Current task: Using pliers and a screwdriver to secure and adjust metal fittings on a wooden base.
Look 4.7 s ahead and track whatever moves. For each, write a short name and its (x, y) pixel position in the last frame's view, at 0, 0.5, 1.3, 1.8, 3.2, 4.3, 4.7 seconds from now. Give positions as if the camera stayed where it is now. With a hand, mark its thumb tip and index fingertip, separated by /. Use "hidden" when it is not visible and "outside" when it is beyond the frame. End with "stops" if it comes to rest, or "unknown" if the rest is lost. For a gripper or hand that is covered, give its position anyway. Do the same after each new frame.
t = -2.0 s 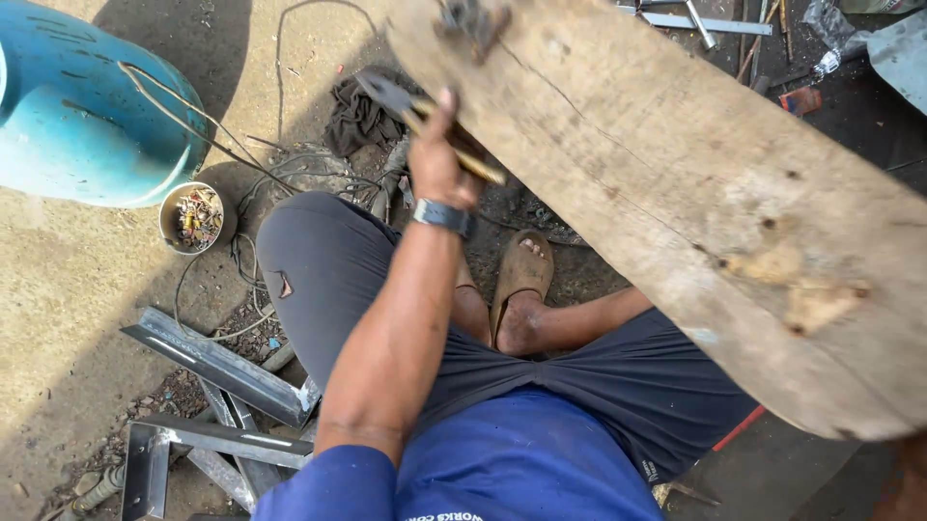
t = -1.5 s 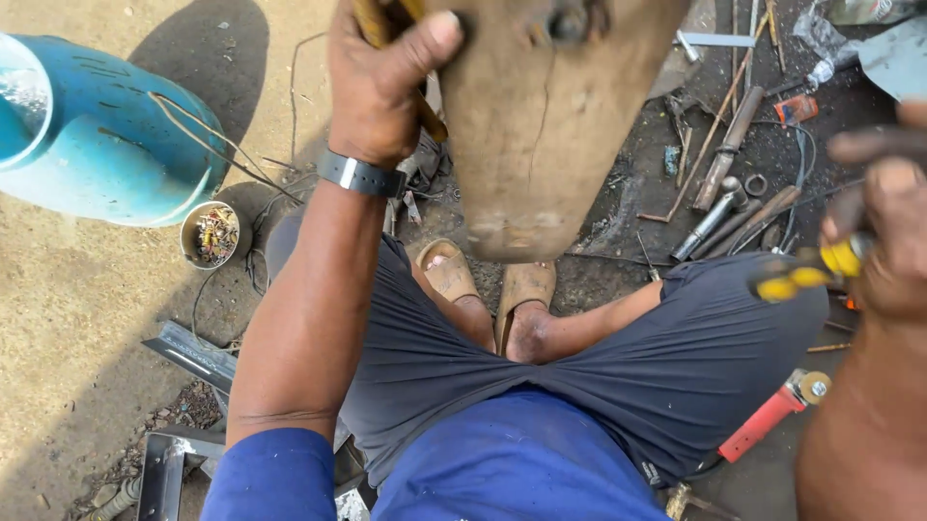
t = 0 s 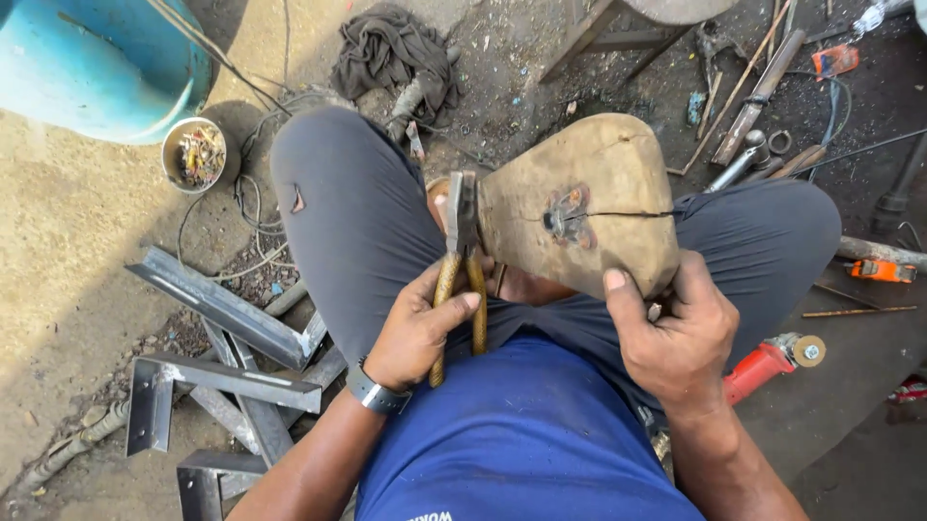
wooden board with metal fitting: (579, 205) (581, 272) (575, 255) (563, 261) (474, 263) stops
yellow-handled pliers: (461, 260) (454, 269) (426, 257) (442, 254) (367, 283) (359, 298) (363, 302)
yellow and black screwdriver: (656, 310) hidden hidden hidden (613, 276) (586, 319) (586, 316)
left hand: (473, 297)/(472, 255) (461, 331)/(463, 290) (380, 296)/(408, 252) (398, 281)/(424, 245) (357, 289)/(369, 242) (357, 301)/(364, 260) (355, 301)/(365, 260)
right hand: (618, 264)/(643, 287) (589, 363)/(634, 315) (604, 378)/(608, 328) (593, 390)/(596, 337) (593, 283)/(602, 245) (615, 345)/(587, 303) (616, 340)/(587, 301)

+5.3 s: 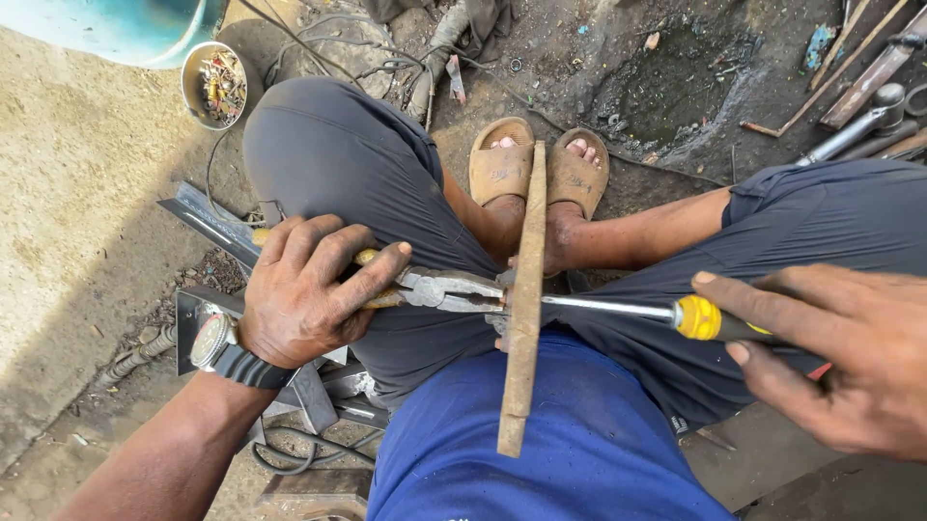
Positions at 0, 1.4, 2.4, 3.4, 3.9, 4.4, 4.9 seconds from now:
yellow-handled pliers: (406, 287) (418, 294) (420, 296) (431, 292) stops
yellow and black screwdriver: (695, 317) (714, 342) (720, 341) (722, 323) (731, 316) (746, 313) (722, 318)
left hand: (382, 277)/(406, 244) (392, 278)/(420, 249) (392, 279)/(420, 252) (402, 278)/(425, 253) (401, 279)/(428, 253) (403, 287)/(433, 252) (393, 296)/(427, 252)
right hand: (747, 349)/(704, 287) (766, 355)/(713, 320) (774, 364)/(725, 314) (759, 348)/(736, 307) (749, 356)/(750, 293) (747, 344)/(762, 289) (728, 354)/(728, 281)

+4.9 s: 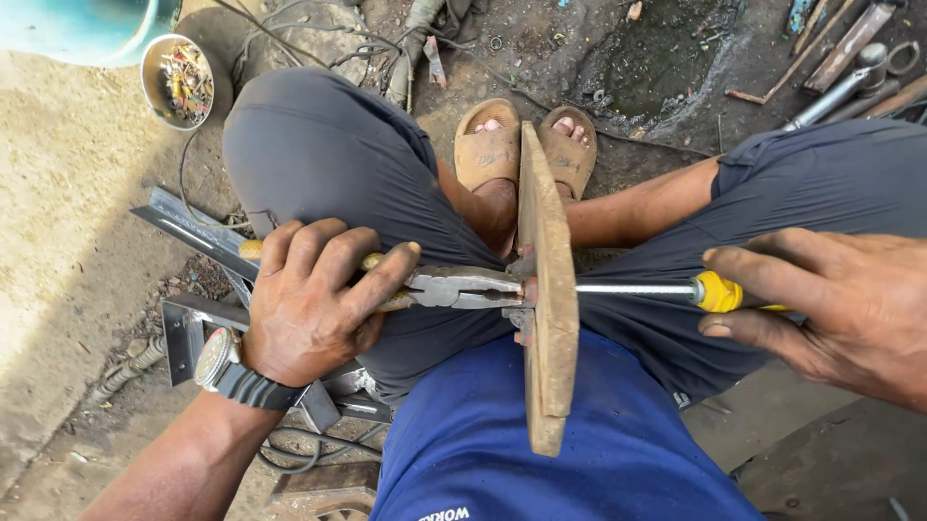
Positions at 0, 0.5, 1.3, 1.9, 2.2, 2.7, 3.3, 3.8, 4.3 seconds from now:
wooden board with metal fitting: (547, 289) (547, 289) (547, 289) (602, 287) (602, 293) (604, 285) (644, 289) (676, 330) (676, 330)
yellow-handled pliers: (420, 285) (422, 288) (424, 286) (427, 257) (514, 281) (542, 289) (519, 280) (518, 280) (543, 287)
yellow and black screwdriver: (716, 291) (730, 282) (755, 278) (682, 301) (672, 296) (676, 298) (777, 250) (877, 236) (870, 249)
rusty bolt: hidden hidden hidden hidden hidden hidden hidden (725, 253) (717, 271)
small rusty nut: hidden hidden hidden (514, 220) (567, 186) (605, 196) (588, 195) (627, 250) (667, 265)
left hand: (380, 293)/(412, 246) (378, 280)/(411, 245) (394, 281)/(414, 242) (419, 298)/(418, 231) (518, 376)/(542, 291) (535, 382)/(564, 293) (503, 356)/(523, 273) (470, 341)/(502, 260) (492, 341)/(532, 267)
right hand: (724, 326)/(719, 253) (721, 317)/(738, 244) (718, 266)/(730, 245) (625, 298)/(624, 281) (620, 295)/(617, 278) (627, 294)/(622, 269) (723, 237)/(711, 231) (784, 258)/(768, 236) (774, 283)/(761, 255)

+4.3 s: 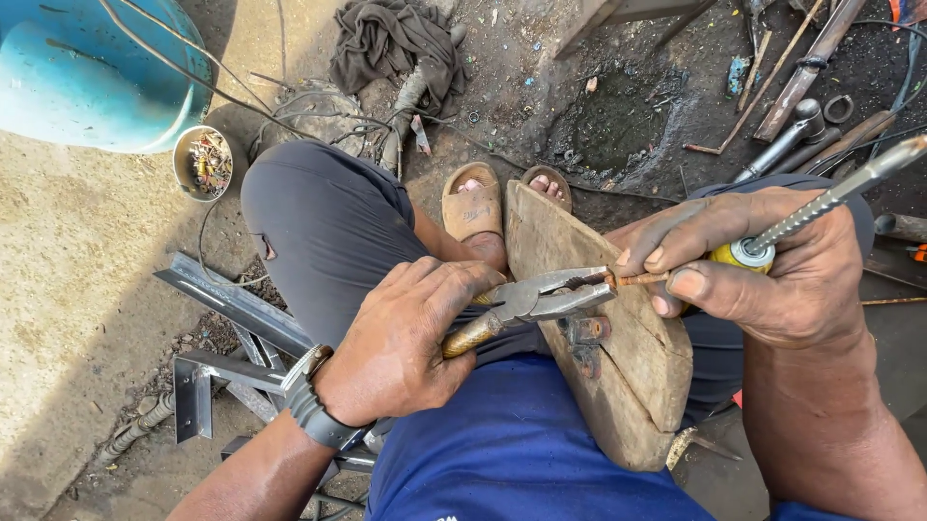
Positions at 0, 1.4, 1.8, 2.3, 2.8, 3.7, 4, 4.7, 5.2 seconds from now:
yellow and black screwdriver: (750, 253) (741, 283) (728, 294) (731, 292) (725, 297) (724, 290) (729, 294) (713, 295) (719, 284)
left hand: (465, 354)/(496, 286) (460, 347)/(493, 268) (466, 336)/(490, 265) (468, 340)/(492, 270) (472, 339)/(491, 271) (471, 333)/(489, 262) (472, 340)/(493, 266) (474, 338)/(495, 261) (477, 330)/(496, 256)
right hand: (685, 286)/(672, 264) (655, 282)/(665, 262) (644, 297)/(662, 267) (645, 290)/(662, 266) (641, 293)/(664, 295) (652, 295)/(667, 271) (659, 287)/(665, 290) (648, 301)/(662, 269) (646, 291)/(661, 259)

